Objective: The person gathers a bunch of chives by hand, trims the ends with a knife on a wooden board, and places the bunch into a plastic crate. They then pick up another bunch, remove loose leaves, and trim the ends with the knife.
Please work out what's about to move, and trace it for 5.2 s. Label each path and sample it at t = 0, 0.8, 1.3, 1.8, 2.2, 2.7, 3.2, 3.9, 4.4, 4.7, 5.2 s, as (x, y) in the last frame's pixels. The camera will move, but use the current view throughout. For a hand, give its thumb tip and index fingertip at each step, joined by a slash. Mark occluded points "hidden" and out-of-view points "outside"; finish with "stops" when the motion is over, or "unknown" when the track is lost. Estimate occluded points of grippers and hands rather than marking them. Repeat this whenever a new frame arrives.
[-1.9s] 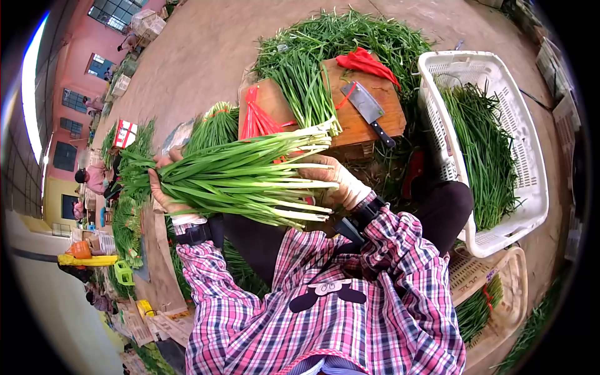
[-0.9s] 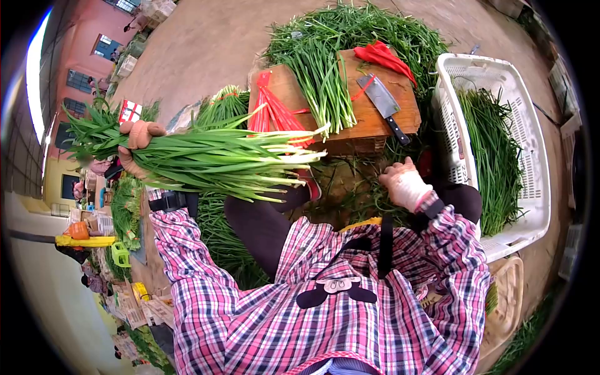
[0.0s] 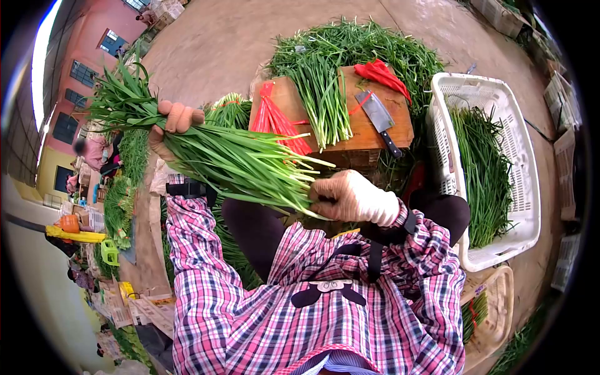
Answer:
bunch of green chives: (211, 153) (205, 153) (197, 148) (192, 139) (214, 127) (225, 95) (423, 29) (427, 123) (366, 28) (277, 56) (348, 94)
left hand: (156, 130)/(162, 111) (145, 130)/(150, 114) (146, 126)/(150, 108) (161, 116)/(169, 98) (202, 99)/(210, 87) (215, 55)/(222, 57) (437, 58)/(416, 47) (395, 186)/(389, 133) (368, 122)/(347, 77) (322, 153)/(330, 135) (338, 90)/(334, 65)
right hand: (317, 210)/(316, 200) (315, 192)/(314, 162) (369, 178)/(367, 172) (295, 181)/(297, 171) (317, 170)/(321, 169) (357, 167)/(372, 116) (388, 107)/(374, 91) (442, 114)/(426, 96) (359, 31)/(358, 26) (299, 64)/(298, 56) (310, 92)/(308, 87)

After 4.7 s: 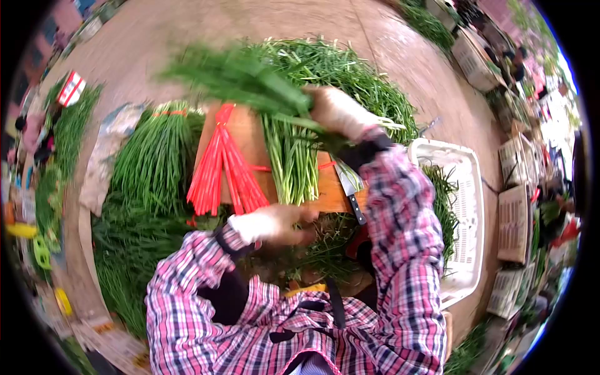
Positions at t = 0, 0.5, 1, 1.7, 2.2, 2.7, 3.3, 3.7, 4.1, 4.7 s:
bunch of green chives: (272, 94) (325, 149) (311, 159) (303, 148) (298, 148) stops
cleaver with black handle: (349, 186) (349, 186) (349, 186) (357, 185) (398, 208) (359, 178) (353, 185) (352, 167) (380, 175) (367, 172)
left hand: (310, 239)/(315, 211) (328, 150)/(326, 114) (348, 155)/(342, 125) (335, 177)/(349, 142) (333, 174)/(342, 146) (332, 171)/(338, 144) (330, 169)/(337, 148) (331, 169)/(337, 149) (335, 173)/(343, 145) (332, 187)/(331, 188)
right hand: (301, 116)/(298, 100) (288, 138)/(284, 127) (353, 212)/(368, 192) (365, 208)/(372, 199) (398, 237)/(400, 227) (361, 210)/(366, 199) (357, 208)/(361, 199) (361, 192)/(362, 185) (384, 200)/(388, 193) (367, 201)/(375, 188)

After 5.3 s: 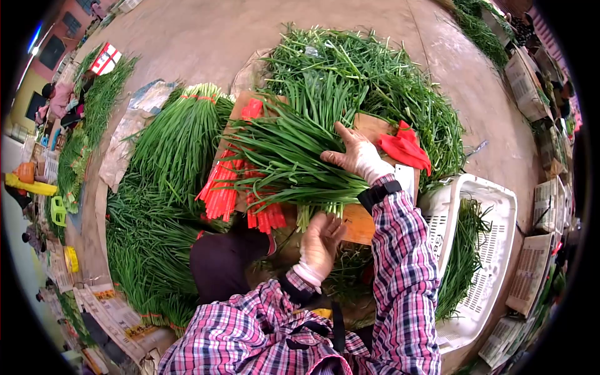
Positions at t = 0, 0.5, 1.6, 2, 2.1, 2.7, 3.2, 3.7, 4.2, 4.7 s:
bunch of green chives: (300, 159) (297, 165) (333, 185) (422, 186) (424, 173) (466, 281) (424, 311) (427, 318) (419, 353) (417, 302)
left hand: (322, 217)/(328, 215) (293, 199)/(307, 196) (358, 267)/(351, 234) (405, 236)/(408, 202) (406, 231)/(412, 203) (434, 327)/(465, 288) (314, 284)/(313, 259) (368, 266)/(372, 285) (338, 280)/(337, 284) (364, 345)/(390, 284)
right hand: (324, 157)/(340, 125) (316, 178)/(330, 140) (343, 269)/(371, 227) (389, 246)/(413, 201) (388, 233)/(410, 195) (441, 288)/(444, 259) (450, 317)/(441, 295) (431, 336)/(422, 304) (432, 366)/(432, 337) (387, 321)/(391, 287)

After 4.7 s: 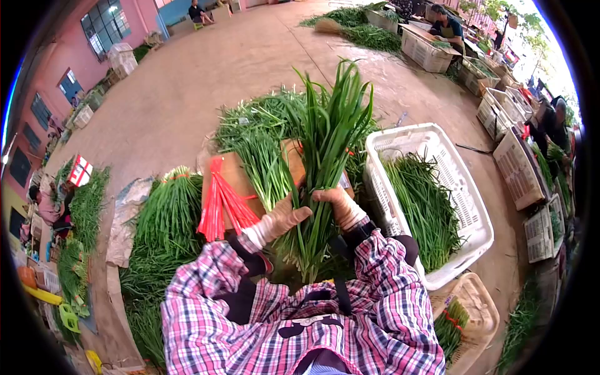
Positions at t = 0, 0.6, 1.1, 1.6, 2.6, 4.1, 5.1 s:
bunch of green chives: (322, 173) (282, 202) (232, 223) (212, 223) (216, 228) (221, 226) (206, 226)
left hand: (306, 208)/(308, 181) (295, 206)/(305, 185) (196, 194)/(206, 189) (161, 209)/(171, 204) (164, 225)/(174, 214) (165, 221)/(175, 218) (158, 225)/(167, 216)
right hand: (316, 194)/(307, 180) (286, 227)/(270, 209) (301, 249)/(293, 242) (319, 239)/(316, 221) (276, 220)/(274, 214) (279, 222)/(274, 219) (333, 229)/(333, 230)

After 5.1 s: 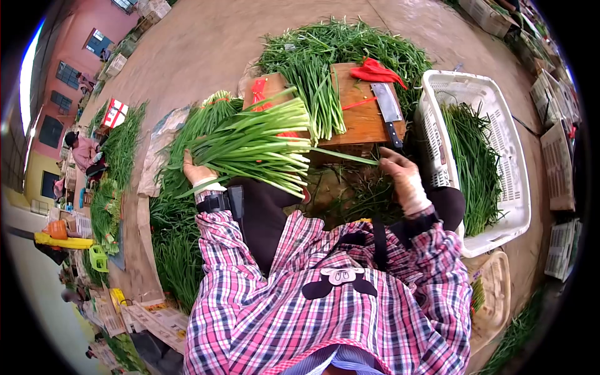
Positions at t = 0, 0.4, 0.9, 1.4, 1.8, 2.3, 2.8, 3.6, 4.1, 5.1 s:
bunch of green chives: (239, 148) (233, 146) (235, 147) (221, 141) (227, 138) (237, 143) (245, 148) (244, 142) (238, 142) (242, 157)
left hand: (184, 148)/(196, 138) (179, 151)/(189, 141) (178, 148)/(191, 136) (171, 155)/(180, 145) (176, 158)/(187, 147) (183, 161)/(194, 154) (190, 159)/(202, 153) (189, 155)/(201, 147) (185, 156)/(196, 149) (184, 160)/(195, 144)
right hand: (382, 163)/(381, 164) (341, 169)/(341, 157) (310, 170)/(313, 165) (372, 191)/(371, 175) (297, 158)/(296, 146) (301, 144)/(301, 134) (305, 137)/(305, 127) (307, 182)/(309, 172) (311, 186)/(312, 169) (318, 173)/(318, 173)

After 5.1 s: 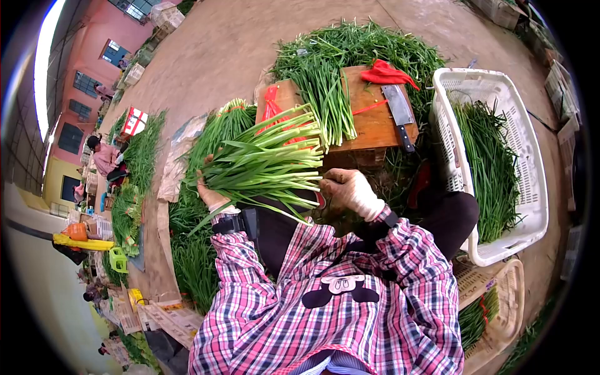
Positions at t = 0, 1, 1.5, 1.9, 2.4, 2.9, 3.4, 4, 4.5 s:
bunch of green chives: (253, 167) (248, 164) (240, 161) (228, 172) (233, 172) (229, 168) (230, 173) (232, 165) (243, 158)
left hand: (197, 171)/(207, 156) (184, 157)/(199, 151) (176, 143)/(185, 144) (165, 158)/(173, 156) (170, 153)/(183, 153) (170, 151)/(182, 150) (178, 156)/(191, 158) (192, 151)/(202, 151) (208, 139)/(220, 141)
right hand: (325, 183)/(326, 183) (373, 166)/(370, 161) (344, 170)/(341, 166) (365, 180)/(358, 172) (330, 184)/(329, 183) (399, 197)/(401, 188) (346, 189)/(350, 183) (307, 190)/(303, 178) (305, 171)/(287, 159)

